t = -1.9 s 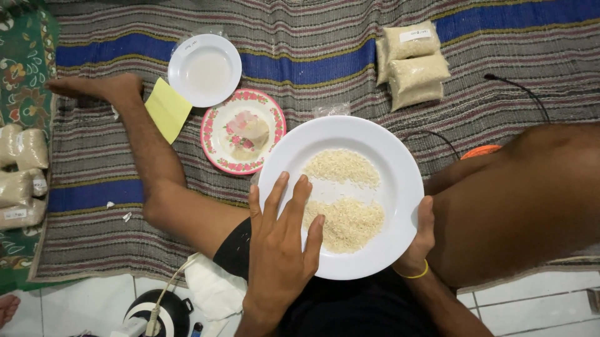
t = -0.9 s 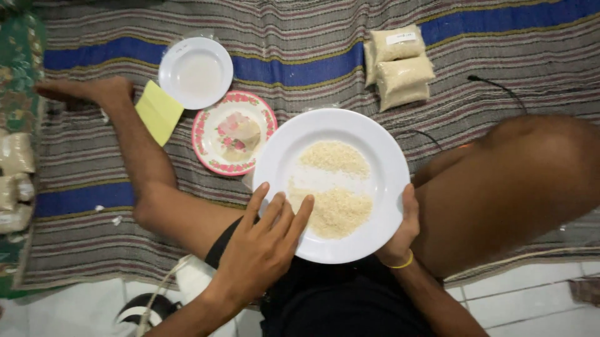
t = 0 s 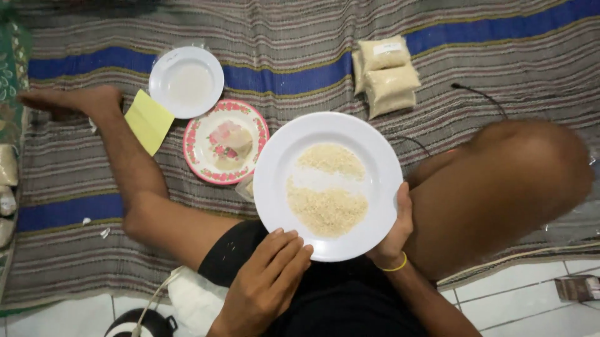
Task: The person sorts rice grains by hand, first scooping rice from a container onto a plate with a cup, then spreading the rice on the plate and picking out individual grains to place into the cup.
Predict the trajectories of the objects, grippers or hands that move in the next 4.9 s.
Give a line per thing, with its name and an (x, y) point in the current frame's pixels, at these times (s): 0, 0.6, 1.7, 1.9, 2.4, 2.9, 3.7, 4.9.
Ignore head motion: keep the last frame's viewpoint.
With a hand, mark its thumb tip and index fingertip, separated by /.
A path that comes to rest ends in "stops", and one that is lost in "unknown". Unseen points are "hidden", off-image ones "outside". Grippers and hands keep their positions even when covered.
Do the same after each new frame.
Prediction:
large white plate: (328, 186) (333, 189) (333, 188) (332, 191) (339, 179) (345, 174) (340, 175) (332, 178)
left hand: (308, 264)/(309, 245) (315, 271)/(320, 252) (320, 276)/(324, 266) (318, 283)/(320, 277) (307, 268)/(304, 270) (237, 196)/(237, 187) (240, 197)/(236, 184) (334, 220)/(333, 211)
right hand: (407, 191)/(375, 169) (411, 191)/(380, 173) (404, 189)/(373, 170) (403, 190)/(374, 173) (405, 189)/(379, 168) (409, 194)/(389, 166) (406, 192)/(383, 168) (383, 191)/(363, 178)

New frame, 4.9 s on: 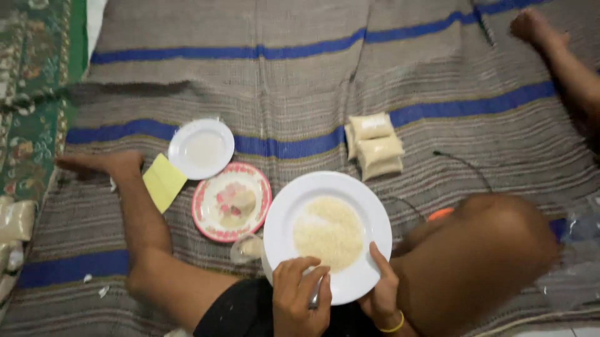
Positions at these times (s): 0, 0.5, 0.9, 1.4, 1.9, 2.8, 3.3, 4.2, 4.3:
large white plate: (327, 237) (331, 232) (324, 240) (321, 248) (316, 254) (319, 252) (318, 250) stops
left hand: (328, 279)/(327, 269) (320, 274)/(320, 263) (317, 279)/(316, 259) (331, 284)/(332, 263) (323, 272)/(328, 242) (328, 271)/(331, 247) (320, 255)/(328, 221) (344, 275)/(356, 246) (333, 265)/(343, 240)

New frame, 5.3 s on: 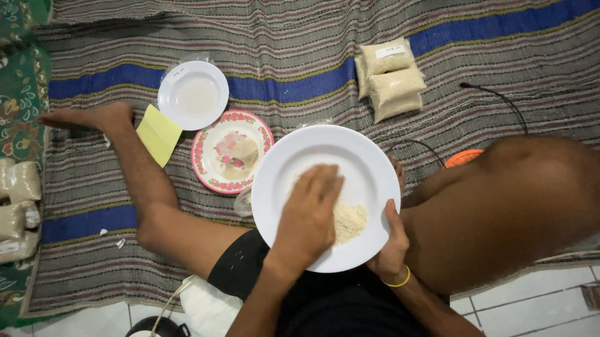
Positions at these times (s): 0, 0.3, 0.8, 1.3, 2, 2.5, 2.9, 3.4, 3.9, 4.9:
large white plate: (326, 198) (330, 199) (330, 198) (332, 195) (343, 183) (385, 159) (359, 129) (360, 130) (356, 131) (342, 142)
clear plastic cup: hidden hidden hidden hidden hidden (288, 220) (301, 221) (316, 222) (330, 222) (345, 230)
left hand: (333, 210)/(342, 177) (332, 221)/(345, 197) (326, 209)/(332, 174) (350, 231)/(358, 203) (324, 219)/(328, 192) (238, 202)/(229, 184) (321, 207)/(318, 195) (322, 210)/(309, 182) (307, 225)/(316, 210) (350, 217)/(315, 175)
right hand: (392, 207)/(370, 188) (395, 208)/(374, 184) (395, 209)/(376, 183) (401, 208)/(374, 188) (404, 207)/(381, 186) (401, 225)/(397, 173) (399, 174)/(386, 153) (398, 169)/(377, 148) (376, 182)/(362, 158) (375, 192)/(365, 178)

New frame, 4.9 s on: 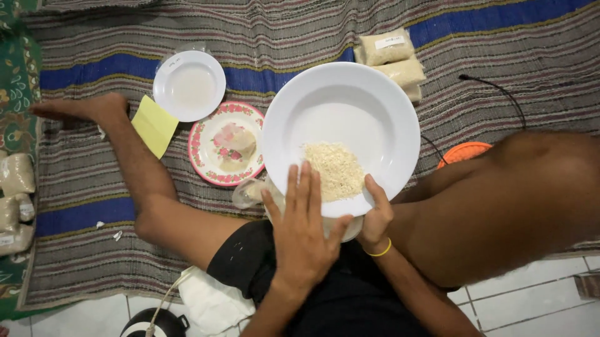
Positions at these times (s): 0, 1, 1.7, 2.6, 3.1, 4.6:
left hand: (350, 214)/(315, 172) (355, 219)/(332, 179) (352, 225)/(326, 184) (359, 225)/(359, 199) (340, 217)/(330, 184) (363, 236)/(354, 202)
right hand: (375, 189)/(364, 176) (397, 177)/(377, 149) (393, 179)/(374, 152) (391, 178)/(397, 160) (395, 176)/(388, 149) (394, 175)/(389, 151)

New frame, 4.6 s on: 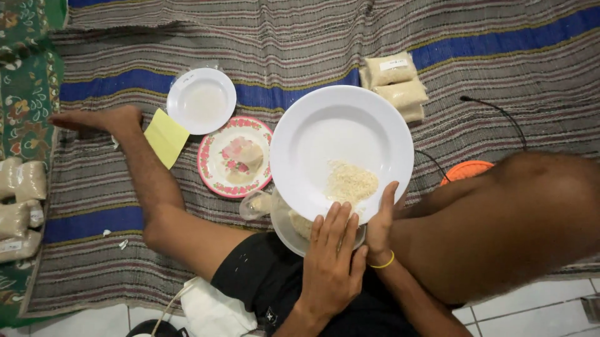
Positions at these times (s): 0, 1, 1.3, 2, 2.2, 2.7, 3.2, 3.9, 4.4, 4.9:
large white plate: (341, 157) (337, 161) (339, 159) (336, 163) (334, 166) (336, 161) (334, 160) (341, 157) (341, 158) (329, 161)
left hand: (366, 249)/(357, 215) (366, 258)/(356, 223) (369, 267)/(356, 229) (352, 228)/(350, 198) (359, 238)/(353, 209) (370, 245)/(363, 214) (383, 207)/(374, 174) (367, 235)/(361, 204) (354, 222)/(334, 188) (372, 225)/(371, 196)
right hand: (396, 190)/(392, 166) (391, 192)/(401, 175) (392, 192)/(393, 167) (391, 195)/(404, 175) (389, 195)/(403, 179) (391, 191)/(399, 170) (356, 208)/(387, 189) (394, 189)/(395, 166) (392, 190)/(403, 174) (382, 187)/(400, 168)

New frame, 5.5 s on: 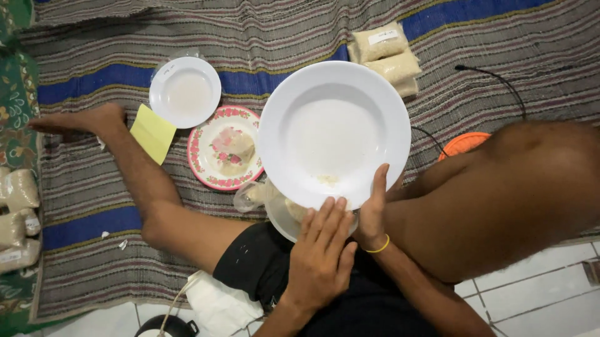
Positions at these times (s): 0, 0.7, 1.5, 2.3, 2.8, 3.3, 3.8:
large white plate: (335, 137) (330, 132) (340, 129) (334, 131) (339, 130) (342, 128) (362, 138)
clear plastic cup: (339, 221) (339, 221) (339, 221) (339, 221) (339, 221) (320, 219) (286, 212)
left hand: (355, 245)/(351, 212) (352, 221)/(341, 190) (353, 248)/(347, 215) (348, 241)/(349, 225) (318, 244)/(307, 228) (307, 225)/(311, 204) (272, 228)/(267, 206)
right hand: (385, 172)/(386, 150) (382, 170)/(378, 147) (388, 171)/(371, 149) (386, 173)/(372, 148) (386, 172)/(365, 148) (347, 197)/(369, 175) (378, 187)/(376, 165)

